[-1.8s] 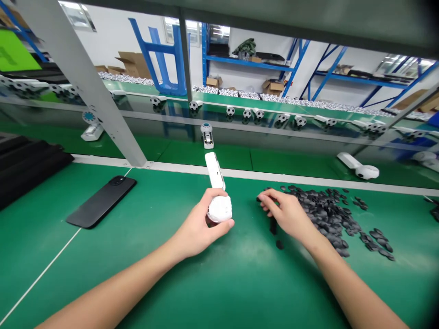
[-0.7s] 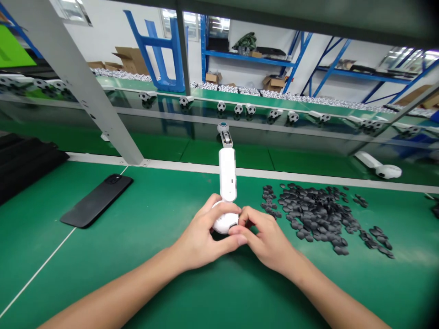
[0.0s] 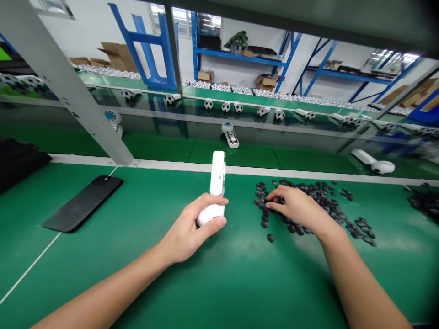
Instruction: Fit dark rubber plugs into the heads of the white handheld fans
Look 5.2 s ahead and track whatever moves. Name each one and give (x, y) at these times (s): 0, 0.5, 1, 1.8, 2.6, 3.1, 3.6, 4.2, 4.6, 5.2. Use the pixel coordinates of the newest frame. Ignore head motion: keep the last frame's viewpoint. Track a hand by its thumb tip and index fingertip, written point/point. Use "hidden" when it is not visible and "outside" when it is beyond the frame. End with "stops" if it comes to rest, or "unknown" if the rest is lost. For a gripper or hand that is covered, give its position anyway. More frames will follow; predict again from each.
white handheld fan: (216, 190) (212, 195) (234, 203) (224, 200) (213, 157) (221, 133) (273, 144) stops
white handheld fan: (114, 122) (114, 122) (114, 122) (114, 122) (114, 122) (114, 122) (202, 122) (278, 234) (252, 244) (211, 211)
dark rubber plug: (268, 201) (235, 210) hidden hidden hidden hidden hidden hidden hidden hidden
left hand: (224, 218)/(225, 202) (225, 222)/(221, 206) (224, 228)/(229, 209) (228, 219)/(226, 212) (219, 180)/(215, 169) (210, 135)/(203, 132) (195, 138)/(190, 135) (241, 244)/(233, 235) (244, 252)/(230, 242) (209, 199)/(211, 197)
right hand: (268, 202)/(268, 203) (238, 211)/(239, 214) (225, 224)/(229, 225) (234, 215)/(226, 222) (264, 182)/(255, 181) (263, 186)/(256, 187) (265, 185)/(258, 187) (272, 199)/(251, 182) (263, 217)/(234, 228) (270, 189)/(267, 190)

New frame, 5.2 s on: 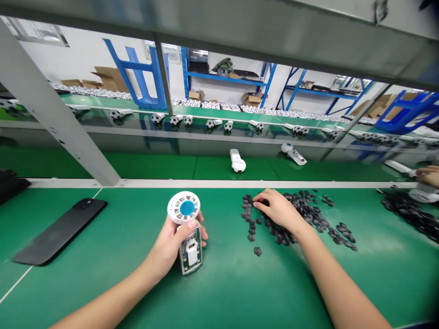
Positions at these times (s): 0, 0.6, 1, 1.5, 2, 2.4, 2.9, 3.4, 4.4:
white handheld fan: (188, 231) (182, 242) (185, 259) (182, 262) (182, 261) (171, 261) (167, 251) (186, 234) (195, 241)
dark rubber plug: hidden (258, 205) (216, 228) (210, 231) (210, 230) (204, 227) (195, 223) hidden hidden
dark rubber plug: hidden hidden hidden hidden hidden (243, 206) (239, 208) (214, 237) (212, 243)
left hand: (194, 218)/(197, 215) (198, 216)/(189, 202) (205, 218)/(208, 213) (218, 237)/(209, 213) (217, 234)/(212, 217) (212, 228)/(208, 220) (193, 207)/(200, 214) (214, 247)/(206, 208) (218, 245)/(208, 214)
right hand: (256, 202)/(254, 203) (257, 202)/(256, 208) (219, 228)/(219, 231) (212, 233)/(220, 242) (215, 230)/(219, 238) (248, 206)/(243, 206) (239, 210)/(238, 214) (211, 243)/(220, 248) (239, 205)/(230, 204)

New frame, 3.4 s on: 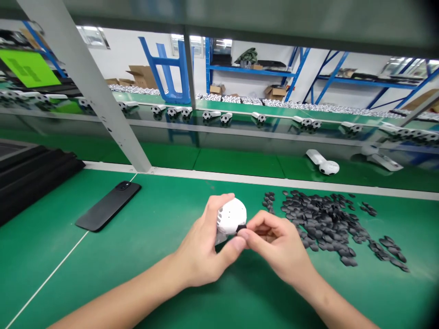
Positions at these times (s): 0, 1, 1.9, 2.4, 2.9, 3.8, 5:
white handheld fan: (229, 219) (230, 223) (223, 206) (227, 206) (227, 209) (227, 207) (227, 200)
dark rubber plug: hidden hidden (253, 218) (239, 225) (236, 232) hidden hidden
dark rubber plug: hidden hidden hidden hidden hidden (285, 220) (238, 233)
left hand: (241, 238)/(234, 199) (244, 237)/(234, 205) (236, 226)/(230, 195) (249, 243)/(235, 202) (249, 242)/(237, 206) (239, 229)/(236, 208) (248, 247)/(243, 221)
right hand: (240, 234)/(247, 240) (267, 200)/(256, 198) (252, 214)/(251, 216) (239, 229)/(242, 234) (237, 232)/(249, 241) (285, 222)/(285, 221) (236, 235)/(244, 244)

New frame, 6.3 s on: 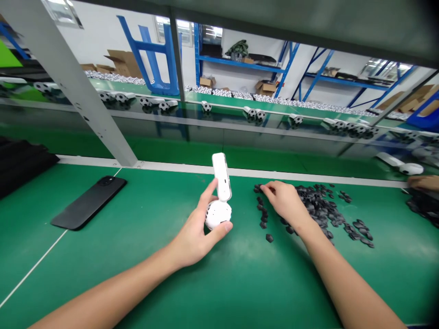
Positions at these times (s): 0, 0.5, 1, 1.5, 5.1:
white handheld fan: (221, 193) (219, 190) (225, 196) (220, 173) (268, 149)
dark rubber plug: (261, 188) (227, 213) (229, 217) hidden hidden
left hand: (228, 221)/(220, 185) (228, 221)/(226, 199) (230, 226)/(230, 205) (220, 190)/(216, 187) (194, 210)/(197, 200)
right hand: (261, 186)/(262, 193) (228, 213)/(230, 218) (225, 217)/(233, 225) (266, 183)/(255, 193) (331, 192)/(330, 200)

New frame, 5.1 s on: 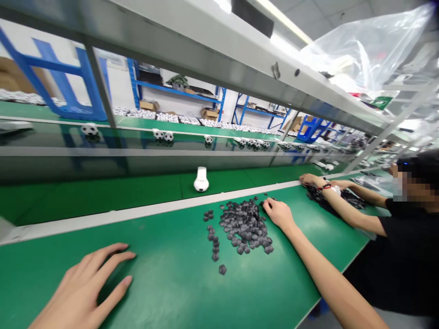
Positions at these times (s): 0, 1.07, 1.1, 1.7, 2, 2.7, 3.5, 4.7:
dark rubber plug: hidden hidden hidden (189, 263) (189, 263) (191, 264) hidden outside
handful of dark rubber plugs: (264, 207) (185, 244) (186, 244) (198, 236) (198, 236) (198, 236) (198, 236) (194, 239)
left hand: (128, 277)/(134, 259) (120, 285)/(129, 268) (120, 286)/(129, 268) (138, 283)/(156, 260) (156, 261)/(158, 259) (171, 251)/(172, 244) (170, 241)/(172, 236) (189, 246)/(188, 242)
right hand: (265, 202)/(267, 210) (182, 215)/(184, 224) (182, 214)/(184, 223) (201, 213)/(199, 216) (203, 211)/(201, 215) (200, 275)/(201, 274) (191, 301)/(186, 312) (199, 244)/(195, 242)

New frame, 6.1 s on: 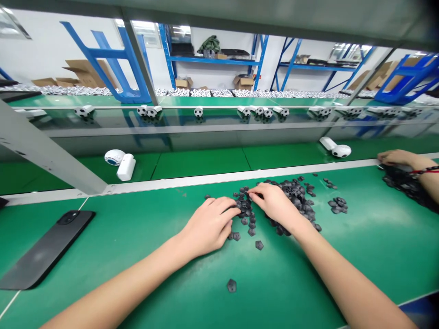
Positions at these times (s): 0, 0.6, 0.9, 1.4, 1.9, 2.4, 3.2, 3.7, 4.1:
handful of dark rubber plugs: (242, 210) (237, 212) (233, 213) (234, 218) (235, 214) (235, 214) (233, 214) (232, 214) (237, 214)
left hand: (231, 221)/(241, 213) (229, 229)/(231, 228) (217, 215)/(223, 214) (226, 217)/(227, 218) (235, 205)/(235, 201) (229, 194)/(228, 196) (218, 207)/(217, 206) (216, 205)/(215, 210) (228, 204)/(235, 201)
right hand: (251, 193)/(247, 195) (243, 213)/(238, 211) (244, 207)/(242, 211) (239, 208)/(235, 207) (243, 197)/(240, 200) (240, 192)/(237, 195) (245, 204)/(242, 203) (243, 197)/(240, 202) (250, 214)/(248, 213)

